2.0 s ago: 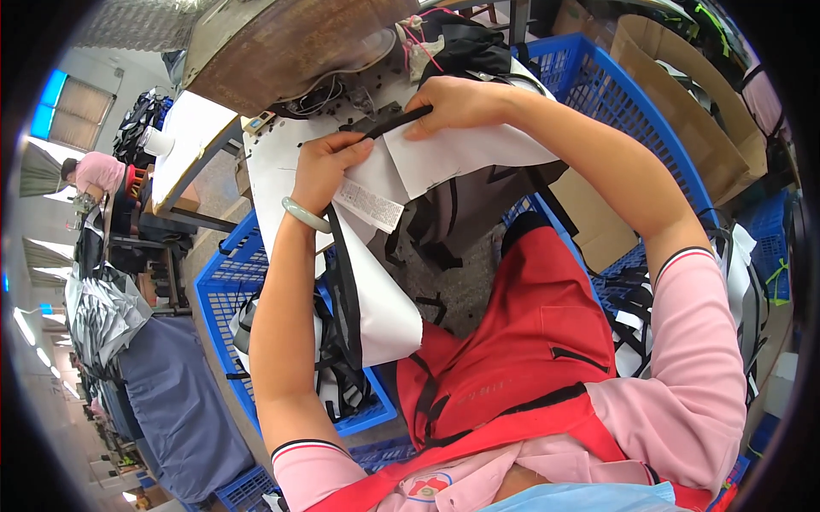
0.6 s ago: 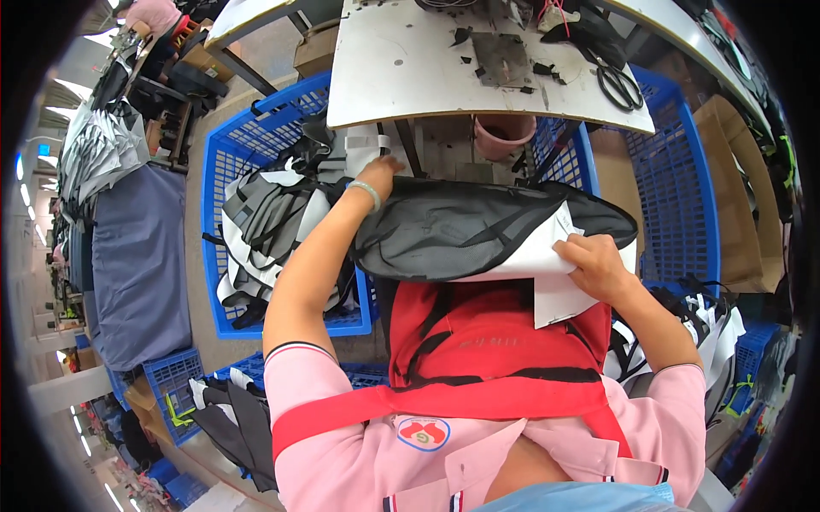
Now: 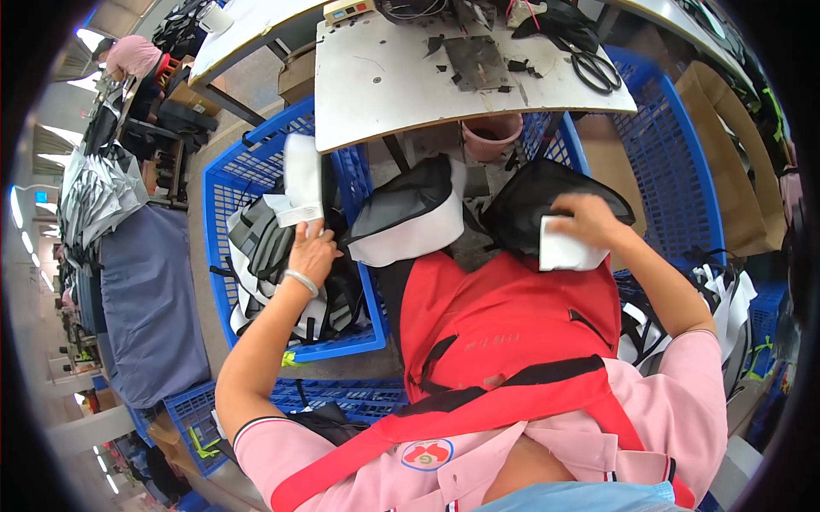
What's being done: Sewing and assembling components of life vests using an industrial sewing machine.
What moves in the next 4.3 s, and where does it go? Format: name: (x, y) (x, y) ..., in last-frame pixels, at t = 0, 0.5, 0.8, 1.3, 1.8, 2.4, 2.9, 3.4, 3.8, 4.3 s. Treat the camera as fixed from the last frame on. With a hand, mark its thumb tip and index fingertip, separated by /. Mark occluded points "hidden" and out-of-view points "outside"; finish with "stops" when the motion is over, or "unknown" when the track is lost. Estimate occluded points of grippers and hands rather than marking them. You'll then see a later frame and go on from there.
grey and white vest panel with black straps: (551, 215) (552, 227) (544, 255) (535, 171) (524, 155) (514, 184) (699, 207) (754, 404) (739, 342) (739, 342)
grey and white vest panel with black straps: hidden hidden (462, 271) (448, 170) (435, 161) (459, 165) (459, 228) (475, 234) (495, 235) (444, 239)
left hand: (338, 254)/(329, 250) (550, 365)/(525, 348) (553, 207)/(543, 190) (490, 73)/(487, 76) (472, 42)/(469, 47) (435, 84)/(437, 93) (455, 189)/(457, 189) (481, 208)/(481, 209) (522, 248)/(521, 242) (531, 282)/(538, 274)
right hand: (553, 226)/(558, 214) (595, 316)/(593, 312) (609, 244)/(601, 218) (556, 109)/(551, 97) (533, 69)/(526, 61) (563, 147)/(554, 127) unknown

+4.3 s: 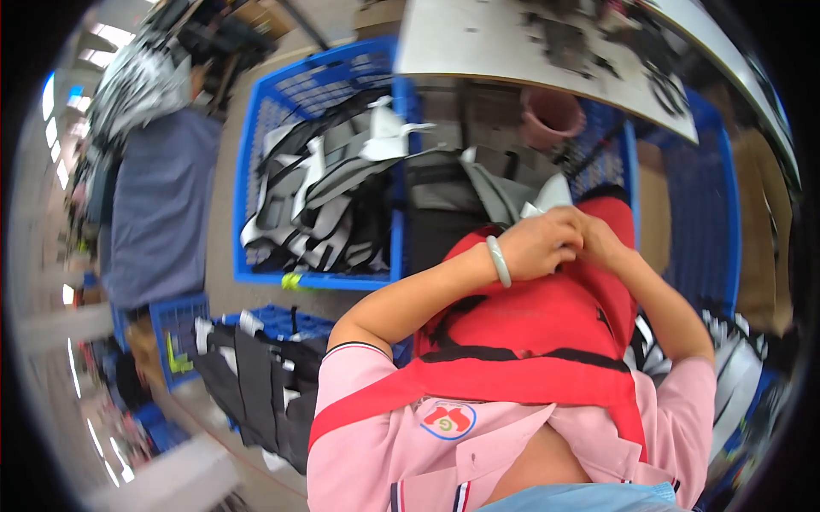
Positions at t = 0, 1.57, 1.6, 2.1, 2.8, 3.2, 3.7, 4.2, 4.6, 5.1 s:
grey and white vest panel with black straps: (493, 192) (559, 227) (560, 227) (588, 231) (607, 164) (610, 129) (608, 112) (609, 112) (623, 110) (581, 185)
left hand: (568, 255)/(577, 249) (602, 202)/(575, 194) (599, 199)/(573, 192) (663, 199)/(636, 182) (556, 96)/(559, 91) (567, 48)/(566, 47) (568, 29)/(563, 28) (563, 18)/(561, 18) (540, 7)/(535, 7) (609, 116)/(602, 99)
right hand: (568, 249)/(549, 224) (637, 181)/(634, 158) (638, 167)/(634, 152) (666, 201)/(662, 146) (624, 112)/(617, 107) (625, 65)/(618, 68) (613, 46)/(605, 46) (606, 35)/(600, 36) (632, 34)/(625, 37) (587, 193)/(585, 186)

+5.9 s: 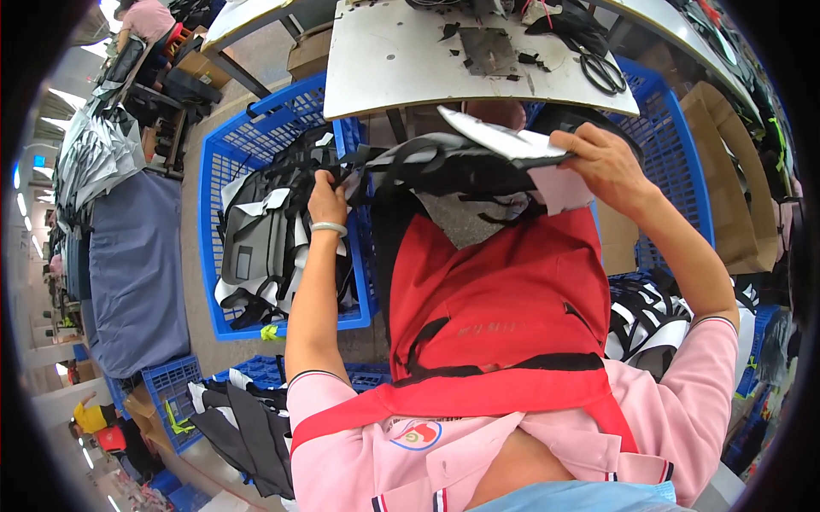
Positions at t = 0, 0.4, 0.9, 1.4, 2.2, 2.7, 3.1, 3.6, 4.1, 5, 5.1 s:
grey and white vest panel with black straps: (512, 160) (552, 169) (583, 255) (556, 210) (574, 111) (565, 109) (565, 107) (586, 117) (714, 304) (674, 389) (674, 389)
grey and white vest panel with label: (301, 192) (352, 225) (444, 338) (425, 242) (439, 127) (433, 125) (437, 117) (419, 153) (429, 227) (431, 229) (437, 228)
left hand: (344, 186)/(330, 181) (361, 175)/(364, 169) (560, 324)/(539, 304) (503, 163)/(491, 156) (494, 37)/(486, 38) (486, 33)/(478, 33) (486, 26)/(479, 25) (428, 45)/(420, 48) (458, 188)/(450, 193) (443, 191)/(452, 191) (447, 190)/(453, 190)
right hand: (572, 166)/(571, 165) (569, 200)/(569, 193) (596, 281)/(592, 266) (573, 185)/(577, 174) (564, 70)/(565, 66) (557, 64)/(556, 60) (552, 59)/(550, 54) (594, 81)/(599, 79) unknown

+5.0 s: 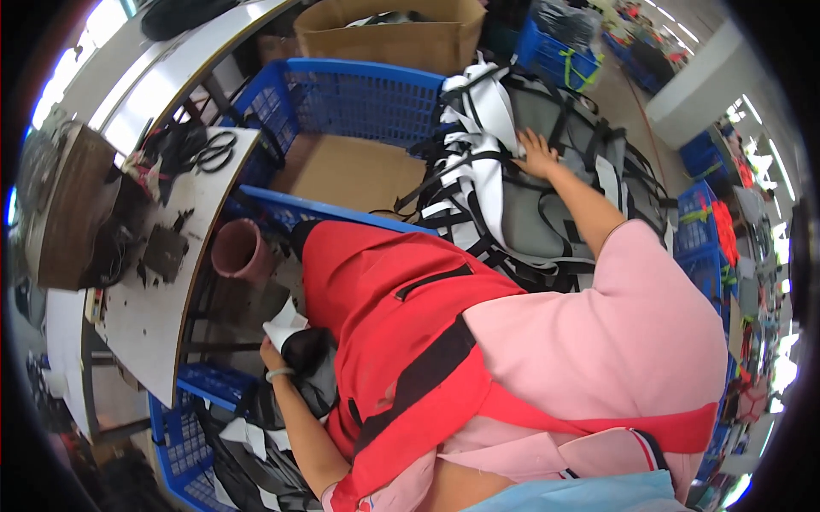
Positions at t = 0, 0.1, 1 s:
grey and white vest panel with label: (305, 358) (306, 353) (294, 375)
left hand: (276, 334)/(279, 326) (276, 330)/(279, 324) (248, 391)/(246, 381)
right hand: (510, 164)/(519, 131) (513, 162)/(516, 131) (332, 359)/(317, 361)

